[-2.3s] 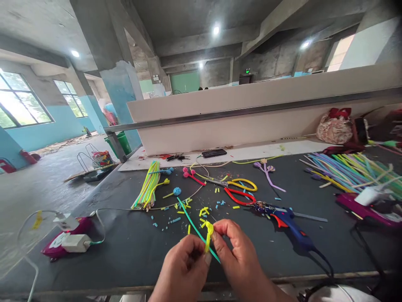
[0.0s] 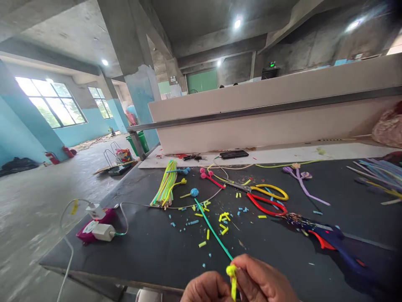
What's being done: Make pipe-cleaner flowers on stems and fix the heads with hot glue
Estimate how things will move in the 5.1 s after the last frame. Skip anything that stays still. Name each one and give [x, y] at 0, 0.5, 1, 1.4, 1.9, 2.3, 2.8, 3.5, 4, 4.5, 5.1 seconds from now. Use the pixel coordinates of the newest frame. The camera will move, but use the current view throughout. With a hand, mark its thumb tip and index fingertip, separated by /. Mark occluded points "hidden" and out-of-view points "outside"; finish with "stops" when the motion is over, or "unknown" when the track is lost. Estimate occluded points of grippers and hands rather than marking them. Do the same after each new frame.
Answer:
yellow pipe cleaner with folded bud: hidden hidden outside [228, 244] [241, 238] [243, 241] [251, 257] [250, 227] stops
yellow pipe-cleaner flower: [173, 186] [173, 186] [173, 186] [173, 186] [173, 186] [173, 186] [173, 186] [173, 186] [173, 186] [183, 180] [224, 237]
blue pipe-cleaner flower with short yellow stem: [194, 193] [194, 193] [194, 193] [194, 193] [194, 193] [194, 193] [194, 193] [196, 191] [201, 187] stops

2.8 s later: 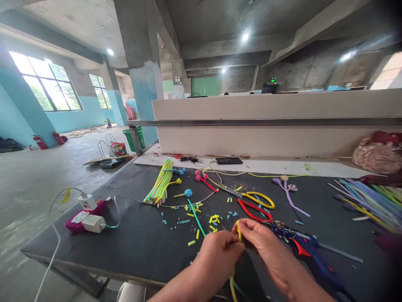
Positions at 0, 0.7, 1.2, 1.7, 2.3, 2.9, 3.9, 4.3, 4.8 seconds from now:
yellow pipe cleaner with folded bud: [236, 256] [238, 229] stops
yellow pipe-cleaner flower: [168, 186] [168, 186] [168, 186] [179, 179] [216, 234] [228, 251] [209, 256] [202, 266] [216, 261]
blue pipe-cleaner flower with short yellow stem: [188, 193] [191, 190] [195, 188] stops
left hand: [236, 239]/[239, 249] [191, 189]/[190, 187] [188, 184]/[187, 184] [182, 178]/[180, 174] [224, 236]/[222, 234] [232, 244]/[225, 239] [213, 255]/[212, 255] [208, 247]/[206, 259] [207, 240]/[210, 242]
right hand: [233, 223]/[235, 231] [245, 215]/[239, 211] [241, 219]/[236, 215] [239, 225]/[229, 219] [232, 234]/[223, 225] [233, 243]/[226, 232] [219, 262]/[209, 246] [215, 260]/[208, 260] [216, 242]/[217, 264]

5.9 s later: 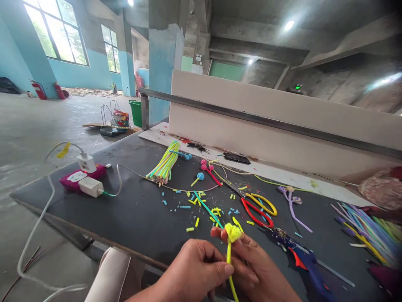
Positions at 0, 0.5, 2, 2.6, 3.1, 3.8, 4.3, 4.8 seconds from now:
yellow pipe cleaner with folded bud: [238, 224] [238, 224] [238, 224] [238, 224] [238, 224] [228, 258] [214, 218] [202, 198]
yellow pipe-cleaner flower: [229, 254] [222, 245] [220, 266] [176, 183] [177, 186] stops
green pipe cleaner: [212, 215] [212, 215] [212, 215] [212, 215] [212, 215] [209, 254] [201, 236] [201, 236]
left hand: [230, 269]/[224, 277] [213, 260]/[214, 273] [230, 259]/[225, 253] [202, 167]/[201, 162] unknown
right hand: [231, 234]/[217, 233] [226, 235]/[219, 239] [223, 254]/[221, 272] [290, 231]/[276, 221] unknown

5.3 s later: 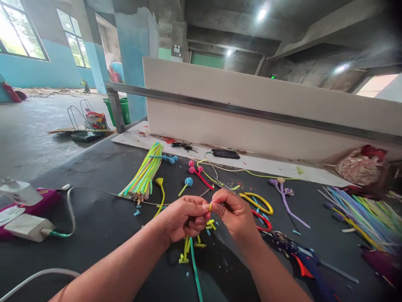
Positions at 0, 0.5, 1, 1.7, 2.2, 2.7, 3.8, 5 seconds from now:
yellow pipe cleaner with folded bud: [190, 225] [190, 223] [190, 226] [174, 217] [187, 225] [185, 225] [199, 231] [196, 234]
blue hot glue gun: [305, 258] [305, 258] [305, 258] [305, 258] [310, 264] [320, 268] [277, 248] [273, 247]
left hand: [212, 208]/[206, 216] [213, 206]/[205, 213] [217, 214]/[213, 224] [193, 186]/[194, 185] [208, 208]/[209, 213] [208, 212]/[212, 215] [221, 216]/[217, 225] [221, 220]/[213, 228]
right hand: [211, 204]/[214, 211] [213, 202]/[217, 211] [212, 204]/[214, 211] [185, 251]/[187, 241] [321, 274]/[331, 287] [315, 276]/[317, 278] [266, 264]/[263, 240] [265, 262]/[261, 238]

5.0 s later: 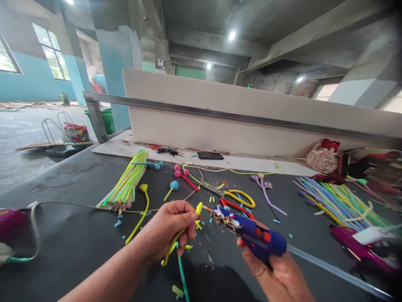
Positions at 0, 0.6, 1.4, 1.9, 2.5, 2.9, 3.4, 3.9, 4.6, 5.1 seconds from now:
yellow pipe cleaner with folded bud: [179, 234] [177, 240] [184, 228] [177, 239] [175, 248] [176, 248] [177, 249] [172, 247] [177, 259] [176, 260]
blue hot glue gun: [252, 235] [250, 241] [240, 246] [264, 233] [263, 244] [254, 246] [253, 245] [261, 239] [258, 248] [259, 244]
left hand: [201, 215]/[194, 224] [197, 220]/[192, 222] [193, 221]/[190, 222] [199, 214]/[194, 223] [201, 218]/[196, 227] [201, 217]/[197, 228] [203, 220]/[198, 232] [198, 214]/[190, 222] [201, 216]/[200, 229] [200, 218]/[200, 230]
right hand: [243, 249]/[240, 228] [241, 255]/[237, 230] [240, 259]/[235, 235] [251, 251]/[246, 234] [250, 258]/[246, 237] [244, 256]/[238, 232] [243, 254]/[239, 231] [248, 251]/[242, 240] [246, 259]/[242, 233] [245, 256]/[242, 229]

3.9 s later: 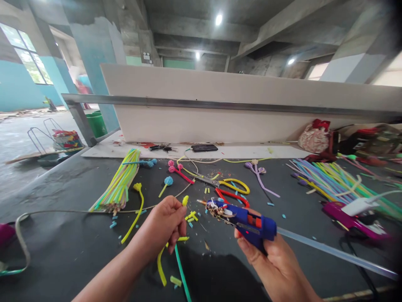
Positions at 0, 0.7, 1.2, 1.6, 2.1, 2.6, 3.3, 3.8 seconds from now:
yellow pipe cleaner with folded bud: [166, 240] [169, 251] [169, 252] [166, 248] [164, 248] [164, 248] [174, 243] [148, 226]
blue hot glue gun: [247, 222] [245, 232] [246, 227] [244, 232] [245, 228] [245, 227] [267, 211] [271, 221]
left hand: [190, 206]/[183, 214] [192, 207]/[192, 220] [192, 209]/[192, 221] [189, 208]/[191, 217] [191, 210]/[191, 218] [189, 210]/[190, 220] [187, 205]/[188, 217] [163, 191]/[161, 197]
right hand: [240, 235]/[235, 225] [238, 242]/[234, 219] [238, 239]/[234, 215] [238, 242]/[235, 217] [238, 238]/[235, 215] [237, 239]/[233, 215] [259, 215]/[256, 218] [267, 214]/[267, 217]

